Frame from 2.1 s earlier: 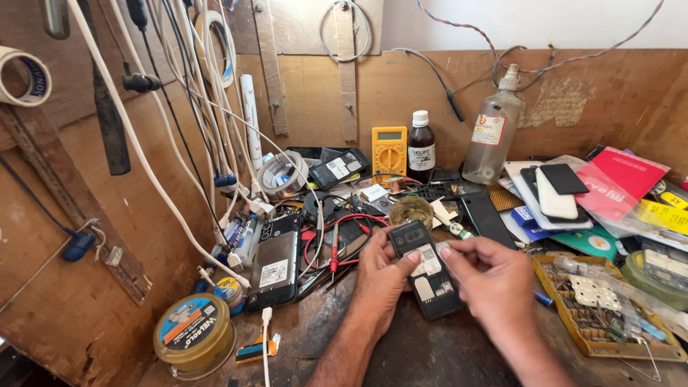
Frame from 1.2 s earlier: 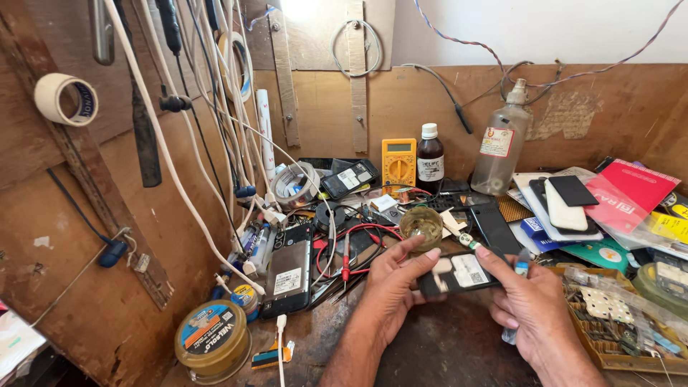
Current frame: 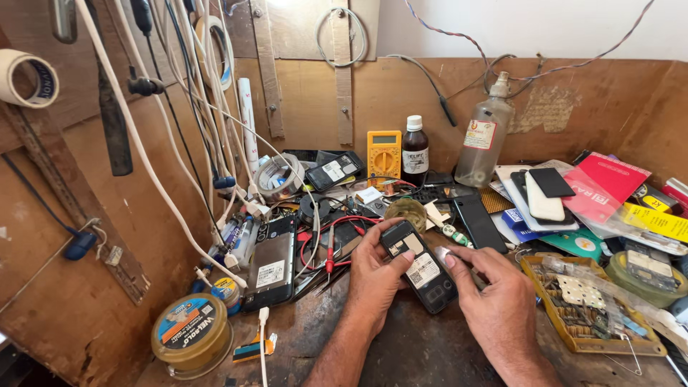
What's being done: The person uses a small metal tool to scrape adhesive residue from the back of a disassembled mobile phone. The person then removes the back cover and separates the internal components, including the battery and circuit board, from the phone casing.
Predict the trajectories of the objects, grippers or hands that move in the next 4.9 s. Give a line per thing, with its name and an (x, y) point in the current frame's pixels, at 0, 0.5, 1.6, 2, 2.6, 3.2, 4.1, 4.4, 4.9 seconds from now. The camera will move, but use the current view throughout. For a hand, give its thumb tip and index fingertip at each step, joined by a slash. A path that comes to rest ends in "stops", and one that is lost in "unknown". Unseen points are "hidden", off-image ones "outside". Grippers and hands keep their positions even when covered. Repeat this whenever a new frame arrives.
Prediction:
small metal blade tool: (464, 267) hidden (465, 267) (458, 273) (459, 280) (449, 246) (453, 262) (472, 270) (464, 275)
right hand: (448, 260)/(453, 250) (443, 262)/(449, 256) (448, 259)/(451, 246) (442, 263)/(444, 252) (440, 256)/(439, 259) (432, 244)/(435, 233) (430, 244)/(433, 244) (456, 250)/(460, 249) (449, 268)/(450, 255)

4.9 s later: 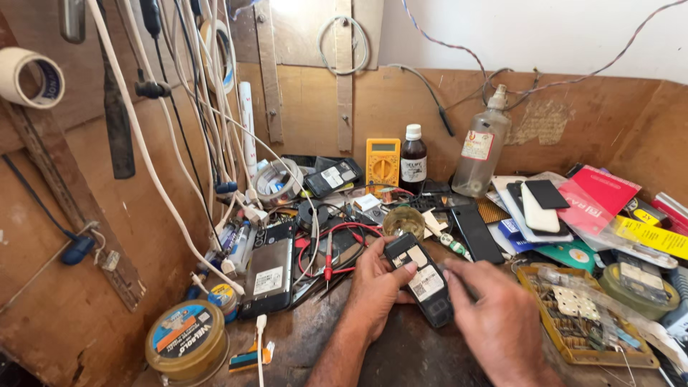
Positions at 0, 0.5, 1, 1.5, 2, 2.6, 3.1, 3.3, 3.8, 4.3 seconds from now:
small metal blade tool: (466, 285) (458, 275) (466, 293) (451, 250) (441, 244) (447, 256) (452, 265) (448, 251) (446, 258) hidden
right hand: (451, 277)/(452, 265) (441, 268)/(443, 262) (445, 271)/(444, 271) (435, 250)/(437, 245) (428, 244)/(433, 235) (422, 252)/(425, 243) (434, 244)/(436, 245) (435, 252)/(437, 243) (430, 253)/(433, 241) (428, 249)/(429, 242)

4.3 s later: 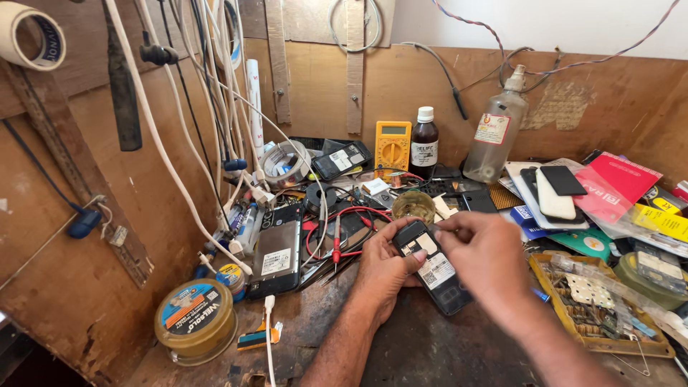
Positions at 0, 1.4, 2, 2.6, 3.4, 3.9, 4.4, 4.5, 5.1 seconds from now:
black mobile phone with open back: (433, 268) (420, 253) (419, 254) (421, 252) (447, 253) (442, 262) (440, 265) (440, 266) (437, 269)
small metal blade tool: hidden (485, 277) (466, 268) (486, 281) (520, 275) (501, 267) (501, 270) (501, 271) (495, 279)
left hand: (425, 254)/(420, 220) (409, 240)/(400, 220) (411, 240)/(401, 221) (411, 239)/(404, 219) (457, 264)/(426, 215) (466, 283)/(446, 240) (464, 284)/(443, 239) (466, 286)/(443, 239) (457, 293)/(440, 246)
right hand: (439, 233)/(441, 226) (469, 274)/(469, 257) (464, 276)/(466, 258) (469, 258)/(463, 260) (481, 261)/(484, 259) (525, 248)/(485, 254) (483, 261)/(488, 250) (484, 262)/(487, 249) (481, 267)/(485, 256)

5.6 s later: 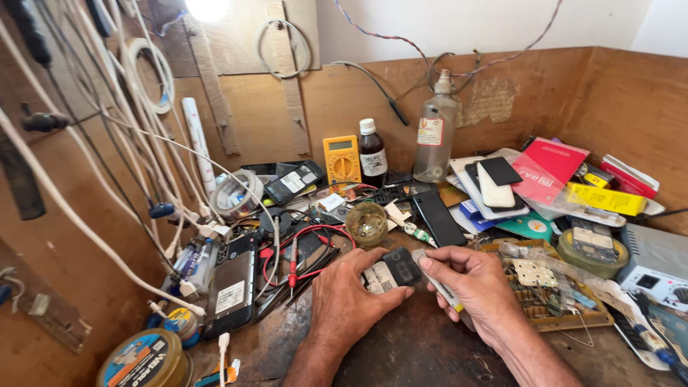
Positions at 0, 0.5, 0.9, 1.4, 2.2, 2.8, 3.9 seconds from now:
black mobile phone with open back: (383, 275) (374, 253) (335, 259) (348, 263) (330, 254) (378, 269) (375, 269)
small metal blade tool: (440, 283) (455, 282) (443, 283) (439, 268) (423, 246) (416, 257) (399, 261)
left hand: (407, 294)/(385, 254) (397, 257)/(366, 237) (320, 241)/(310, 237) (338, 245)/(316, 234) (317, 244)/(293, 229) (367, 264)/(354, 231) (370, 263)/(358, 228)
right hand: (425, 264)/(420, 262) (446, 250)/(439, 249) (431, 262)/(427, 260) (420, 262)/(425, 262) (396, 240)/(411, 255) (414, 248)/(415, 249) (385, 254)/(382, 237)

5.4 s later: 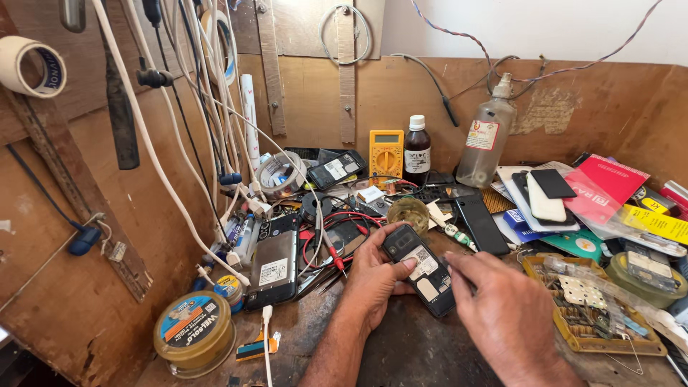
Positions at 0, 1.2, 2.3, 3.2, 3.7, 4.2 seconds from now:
black mobile phone with open back: (421, 269) (420, 270) (421, 268) (423, 269) (418, 249) (413, 247)
small metal blade tool: (464, 279) (476, 285) (482, 298) (483, 293) (474, 264) (471, 274)
right hand: (449, 273)/(450, 256) (455, 278)/(460, 265) (472, 285)/(471, 275) (468, 291)/(467, 271) (461, 254)/(465, 244) (459, 265)/(460, 250)

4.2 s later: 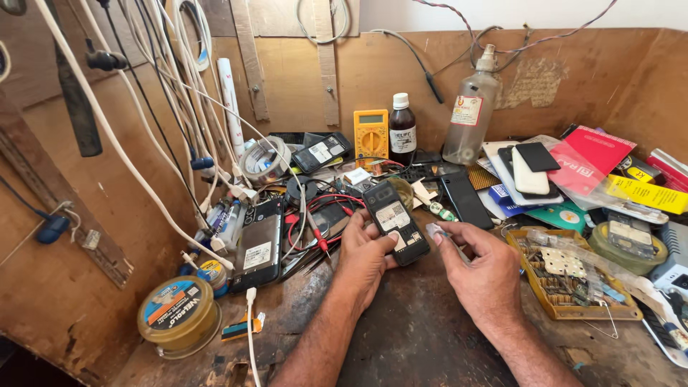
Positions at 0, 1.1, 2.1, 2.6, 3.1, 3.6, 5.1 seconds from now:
black mobile phone with open back: (396, 224) (396, 225) (395, 224) (395, 224) (423, 248) (401, 230) (390, 251)
small metal blade tool: (451, 246) (449, 264) (439, 256) (436, 256) (483, 241) (463, 251) (397, 217)
left hand: (395, 236)/(384, 211) (394, 239)/(388, 209) (366, 210)/(395, 204) (369, 208)/(396, 210) (407, 216)/(425, 240) (358, 201)/(379, 205) (353, 203)/(370, 206)
right hand: (439, 238)/(440, 223) (434, 249)/(430, 242) (437, 241)/(432, 241) (436, 240)/(432, 252) (442, 227)/(439, 229) (415, 256)/(423, 255) (389, 219)/(390, 206)

